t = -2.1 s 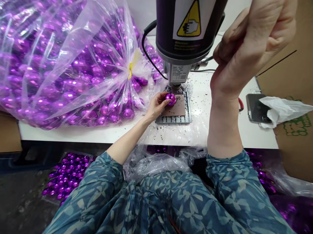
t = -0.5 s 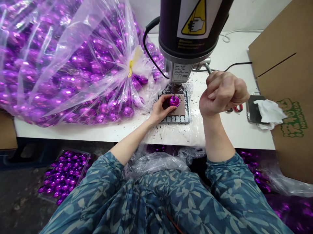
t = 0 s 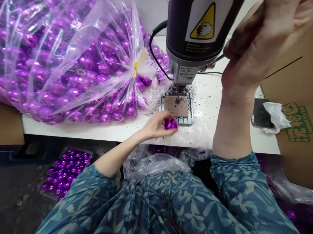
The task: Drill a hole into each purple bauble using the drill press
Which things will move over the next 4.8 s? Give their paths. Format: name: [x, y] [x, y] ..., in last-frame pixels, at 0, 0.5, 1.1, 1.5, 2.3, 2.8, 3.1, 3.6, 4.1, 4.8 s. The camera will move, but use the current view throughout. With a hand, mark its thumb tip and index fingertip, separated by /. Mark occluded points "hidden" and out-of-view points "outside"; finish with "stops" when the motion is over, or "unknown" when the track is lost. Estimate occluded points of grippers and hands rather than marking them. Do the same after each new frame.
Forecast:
drill press feed lever: [220, 58] [222, 56] [222, 57] [220, 59] [221, 60] [221, 61] [217, 67] [214, 70] [218, 64] [219, 59]
purple bauble: [147, 81] [151, 81] [154, 80] [160, 91] [177, 102] [178, 103] [178, 103] [178, 103] [177, 103] hidden
purple bauble: hidden hidden hidden hidden [162, 78] [162, 78] [162, 78] [162, 78] [162, 78] [156, 80]
left hand: [177, 129]/[173, 124] [152, 88]/[155, 87] [155, 89]/[156, 80] [157, 89]/[159, 84] [177, 108]/[174, 96] [179, 110]/[175, 98] [179, 110]/[175, 98] [180, 110]/[175, 98] [180, 110]/[174, 99] [162, 83]/[159, 81]
right hand: outside/[261, 15] outside/[260, 16] outside/[263, 17] outside/[263, 19] outside/[249, 1] outside/[253, 5] [270, 38]/[232, 69] [241, 70]/[230, 92] [269, 12]/[242, 57] outside/[258, 34]

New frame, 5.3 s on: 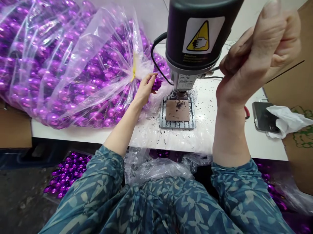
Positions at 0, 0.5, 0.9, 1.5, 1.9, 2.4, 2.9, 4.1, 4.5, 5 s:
drill press feed lever: [217, 68] [218, 70] [218, 71] [216, 73] [214, 77] [212, 79] [217, 67] [218, 67] stops
purple bauble: [156, 84] [171, 104] [175, 108] [179, 108] [179, 108] [179, 108] [174, 113] hidden hidden hidden
purple bauble: hidden [147, 94] [147, 94] [147, 94] [147, 94] [147, 94] [147, 94] [160, 99] [172, 103] [177, 106]
left hand: [156, 76]/[159, 75] [173, 108]/[168, 99] [177, 113]/[174, 102] [180, 114]/[176, 103] [180, 115]/[176, 103] [180, 114]/[176, 103] [179, 119]/[175, 109] [157, 96]/[159, 88] [172, 103]/[171, 96] [178, 109]/[175, 100]
right hand: [274, 2]/[247, 49] [275, 13]/[244, 46] [276, 12]/[242, 46] [265, 34]/[234, 64] [251, 67]/[226, 91] [230, 90]/[220, 104] outside/[260, 28] outside/[257, 35] outside/[245, 24] [276, 7]/[248, 13]

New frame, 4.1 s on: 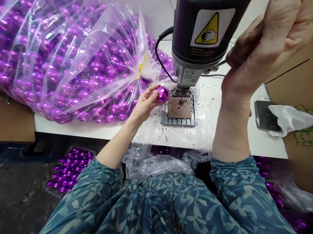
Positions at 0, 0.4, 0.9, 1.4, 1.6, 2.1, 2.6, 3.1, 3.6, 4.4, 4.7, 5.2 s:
drill press feed lever: [223, 62] [223, 63] [223, 64] [221, 68] [220, 71] [217, 73] [221, 68] [224, 60] stops
purple bauble: [163, 95] [174, 100] [179, 103] [180, 104] [181, 104] [181, 104] [181, 104] [167, 153] hidden hidden hidden hidden
purple bauble: hidden hidden hidden hidden hidden hidden hidden hidden hidden [155, 94] [161, 90] [174, 102]
left hand: [159, 92]/[161, 85] [174, 99]/[173, 93] [180, 106]/[177, 97] [183, 110]/[179, 100] [183, 110]/[178, 100] [183, 110]/[179, 100] [184, 110]/[179, 100] [171, 163]/[175, 155] [153, 105]/[155, 99] [154, 101]/[158, 95] [159, 87]/[161, 80] [177, 106]/[175, 96]
right hand: outside/[265, 29] outside/[253, 18] outside/[257, 6] [279, 36]/[243, 37] [260, 57]/[233, 65] [240, 79]/[225, 96] [279, 13]/[246, 66] outside/[266, 19] outside/[265, 22] outside/[255, 15] outside/[260, 14] outside/[259, 18]

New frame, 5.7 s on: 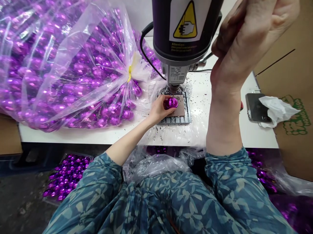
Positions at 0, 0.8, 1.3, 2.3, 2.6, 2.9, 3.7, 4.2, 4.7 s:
drill press feed lever: [209, 56] [204, 66] [205, 70] [209, 54] stops
purple bauble: [172, 103] [174, 102] [173, 102] [163, 110] [160, 153] hidden hidden hidden hidden
purple bauble: [137, 92] [137, 92] [137, 92] [137, 92] [137, 92] [137, 92] [140, 86] [163, 104] [170, 102]
left hand: [174, 109]/[171, 98] [176, 108]/[171, 97] [177, 108]/[171, 98] [169, 118]/[168, 108] [157, 165]/[161, 167] [154, 124]/[161, 125] [143, 92]/[144, 84] [163, 100]/[162, 98] [173, 107]/[169, 97]
right hand: outside/[241, 13] [251, 50]/[217, 82] [222, 76]/[213, 92] outside/[247, 4] outside/[242, 1] outside/[244, 2] outside/[241, 0] outside outside/[243, 5]

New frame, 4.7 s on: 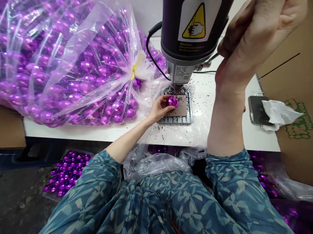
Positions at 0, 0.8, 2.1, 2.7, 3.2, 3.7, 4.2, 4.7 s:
drill press feed lever: [216, 55] [211, 66] [214, 59] [216, 54] [216, 54] [215, 56] stops
purple bauble: hidden hidden hidden hidden hidden [163, 102] [168, 100] [172, 101]
left hand: [176, 107]/[172, 97] [179, 108]/[174, 98] [179, 107]/[173, 99] [152, 100]/[157, 100] [144, 88]/[146, 77] [163, 103]/[162, 95] [169, 102]/[168, 93] [174, 105]/[169, 96]
right hand: outside/[251, 9] [260, 26]/[230, 73] outside/[242, 34] outside/[255, 21] outside/[256, 22] outside/[247, 20] outside/[237, 12] outside/[235, 17]

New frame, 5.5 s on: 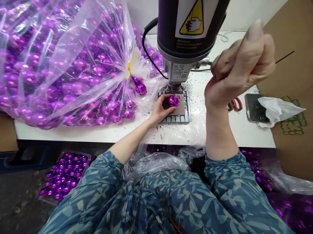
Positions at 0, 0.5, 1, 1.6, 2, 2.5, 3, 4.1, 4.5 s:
drill press feed lever: [208, 63] [207, 66] [207, 67] [213, 56] [214, 51] [213, 55] [207, 64] [214, 53] [214, 51]
purple bauble: [174, 101] [174, 101] [174, 101] [174, 101] [173, 102] [174, 101] [174, 101] [168, 105] [159, 151]
left hand: [177, 108]/[172, 96] [177, 108]/[172, 97] [177, 108]/[172, 97] [176, 108]/[172, 97] [176, 109]/[171, 98] [177, 107]/[172, 97] [177, 107]/[172, 97] [173, 111]/[167, 100] [161, 162]/[166, 153]
right hand: [260, 24]/[222, 62] [233, 64]/[220, 86] [226, 77]/[216, 92] outside/[258, 24] outside/[258, 3] outside/[257, 14] [247, 37]/[230, 76] outside/[258, 1] outside/[251, 11]

